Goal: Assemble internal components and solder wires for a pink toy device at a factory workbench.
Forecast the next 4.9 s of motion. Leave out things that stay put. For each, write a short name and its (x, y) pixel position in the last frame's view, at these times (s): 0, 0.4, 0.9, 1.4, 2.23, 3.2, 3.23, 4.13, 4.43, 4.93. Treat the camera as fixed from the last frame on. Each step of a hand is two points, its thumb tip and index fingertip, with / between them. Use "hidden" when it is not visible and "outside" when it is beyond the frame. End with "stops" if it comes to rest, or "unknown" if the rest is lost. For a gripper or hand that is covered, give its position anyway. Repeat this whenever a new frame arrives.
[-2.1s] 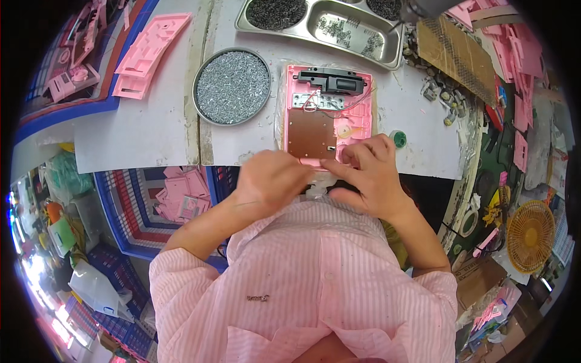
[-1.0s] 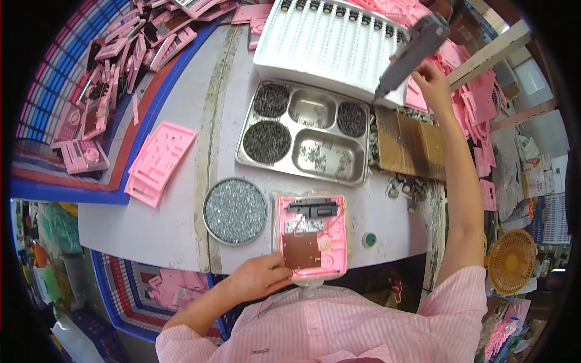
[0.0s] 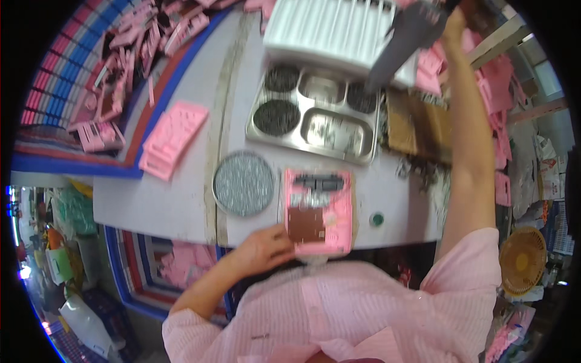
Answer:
small round black speaker: (384, 122) (335, 239) stops
white rectangular solenoid: hidden hidden hidden hidden (403, 237) (381, 240) (385, 236) (341, 223) (338, 219) (344, 223)
left hand: (293, 257)/(290, 248) (293, 257)/(292, 249) (292, 258)/(293, 249) (289, 259)/(291, 250) (345, 180)/(351, 167) (334, 239)/(330, 230) (334, 235)/(331, 227) (322, 236)/(325, 231) (323, 243)/(329, 234) (340, 226)/(341, 219)
right hand: (432, 8)/(433, 2) (341, 241)/(345, 234) (334, 243)/(341, 240) (441, 209)/(448, 201) (396, 245)/(406, 229) (381, 245)/(385, 229) (383, 242)/(386, 227) (348, 229)/(351, 218) (349, 231)/(349, 217) (407, 183)/(411, 173)

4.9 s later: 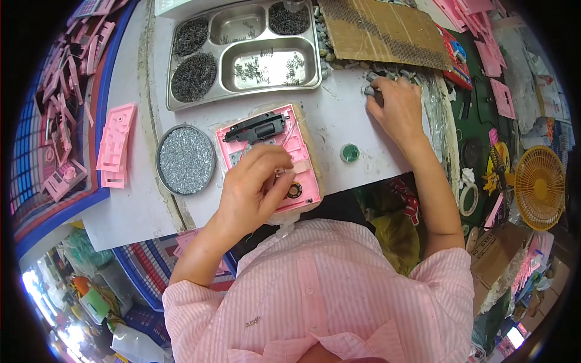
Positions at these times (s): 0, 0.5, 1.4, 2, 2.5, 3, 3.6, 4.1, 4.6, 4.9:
small silver DC motor: (371, 91) (359, 136) (396, 137) (368, 141) (386, 146) (359, 146) (342, 167) (314, 180) (309, 196) (307, 198)
left hand: (290, 174)/(289, 165) (341, 146)/(352, 134) (373, 42)/(369, 37) (367, 43)/(363, 38) (379, 36)/(375, 30) (311, 118)/(312, 106) (299, 199)/(294, 182) (305, 197)/(291, 174) (300, 202)/(292, 196) (297, 204)/(288, 197)
right hand: (373, 98)/(374, 85) (365, 146)/(363, 128) (396, 148)/(396, 125) (370, 156)/(367, 130) (387, 160)/(386, 134) (363, 158)/(357, 138) (341, 178)/(339, 148) (317, 195)/(311, 162) (314, 203)/(308, 189) (309, 204)/(305, 196)

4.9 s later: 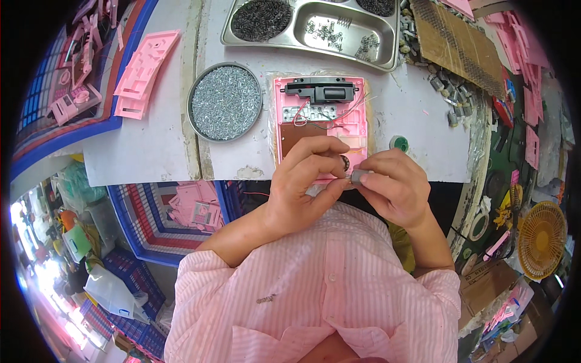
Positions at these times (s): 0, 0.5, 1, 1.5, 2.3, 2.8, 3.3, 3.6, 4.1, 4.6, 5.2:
small silver DC motor: (360, 177) (382, 149) (381, 136) (352, 116) (349, 118) (355, 117) stops
black-handled soldering iron: (516, 215) (516, 215) (516, 215) (516, 215) (516, 215) (516, 215) (516, 215) (516, 215) (484, 200) (416, 174) (411, 170)
thin red and white wires: (302, 114) (304, 116) (305, 118) (304, 117) (332, 130) (346, 122) (343, 122) (344, 128) (336, 125) hidden hidden
left hand: (343, 180)/(341, 170) (345, 127)/(341, 111) (311, 121)/(309, 115) (309, 121)/(305, 115) (325, 138)/(326, 126) (347, 137)/(348, 117) (333, 124)/(336, 119) (334, 135)/(336, 131) (337, 128)/(336, 121) (349, 128)/(346, 123) (349, 127)/(346, 122)
right hand: (354, 183)/(362, 174) (378, 160)/(387, 149) (376, 145)/(387, 131) (359, 125)/(361, 111) (351, 128)/(353, 122) (359, 125)/(363, 118) (398, 148)/(408, 139) (502, 210)/(501, 209) (509, 254)/(512, 245) (407, 179)/(416, 165) (401, 177)/(410, 163)

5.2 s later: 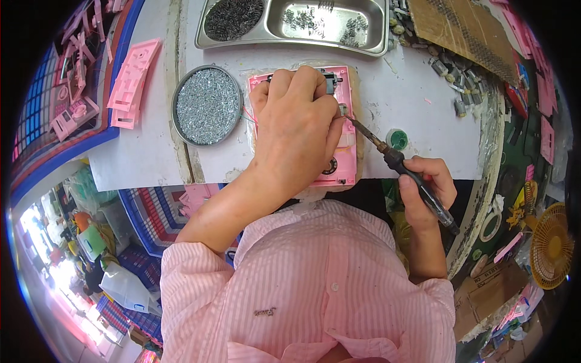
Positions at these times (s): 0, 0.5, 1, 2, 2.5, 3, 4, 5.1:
black-handled soldering iron: (407, 171) (407, 171) (415, 174) (409, 160) (405, 162) (405, 162) (426, 154) (416, 160)
left hand: (336, 123)/(331, 117) (337, 122)/(330, 118) (337, 122)/(331, 117) (332, 114)/(332, 105) (331, 114)/(333, 106) (331, 114)/(334, 105) (335, 109)/(333, 96) (328, 113)/(333, 106)
right hand: (398, 177)/(408, 161) (400, 176)/(410, 162) (408, 177)/(418, 163) (400, 166)/(411, 150) (397, 166)/(405, 153) (397, 167)/(406, 153) (423, 161)/(434, 145) (407, 168)/(418, 153)

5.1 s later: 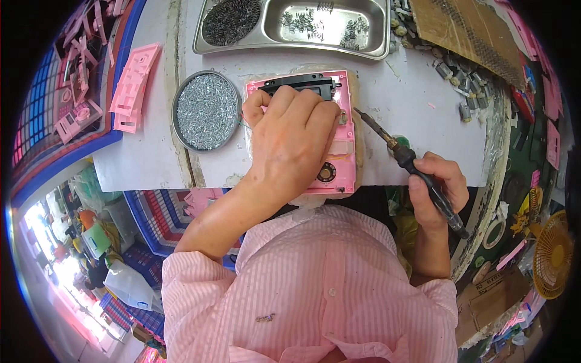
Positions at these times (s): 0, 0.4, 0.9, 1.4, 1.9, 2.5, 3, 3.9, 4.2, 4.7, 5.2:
black-handled soldering iron: (416, 171) (410, 170) (406, 171) (410, 171) (427, 168) (358, 106) (323, 93) (338, 102) (406, 144) (381, 160) (383, 158)
thin red and white wires: hidden hidden hidden hidden (279, 121) (313, 116) (303, 118) (310, 119) (309, 111) (307, 106) (307, 104)
left hand: (327, 119)/(332, 112) (326, 123)/(332, 112) (325, 124)/(332, 111) (326, 124)/(331, 112) (277, 142)/(264, 118) (304, 121)/(302, 117) (297, 120)/(304, 119) (299, 122)/(305, 125) (300, 117)/(296, 113) (298, 116)/(291, 114) (299, 112)/(291, 111)
right hand: (408, 176)/(419, 161) (399, 177)/(409, 161) (399, 176)/(407, 162) (403, 177)/(412, 163) (423, 175)/(433, 161) (338, 130)/(335, 81) (309, 116)/(301, 70) (314, 123)/(314, 83) (387, 158)/(403, 133) (371, 167)/(379, 146) (375, 166)/(372, 154)

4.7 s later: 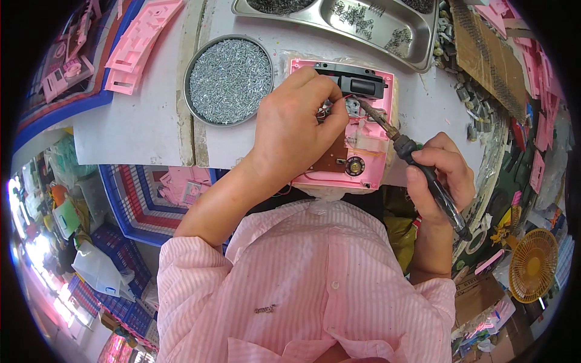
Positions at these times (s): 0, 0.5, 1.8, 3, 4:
black-handled soldering iron: (418, 163) (420, 162) (426, 157) (427, 158) (424, 152)
right hand: (405, 168)/(420, 150) (407, 167)/(415, 157) (413, 162)/(423, 146) (414, 162)/(424, 148) (411, 153)/(417, 138)

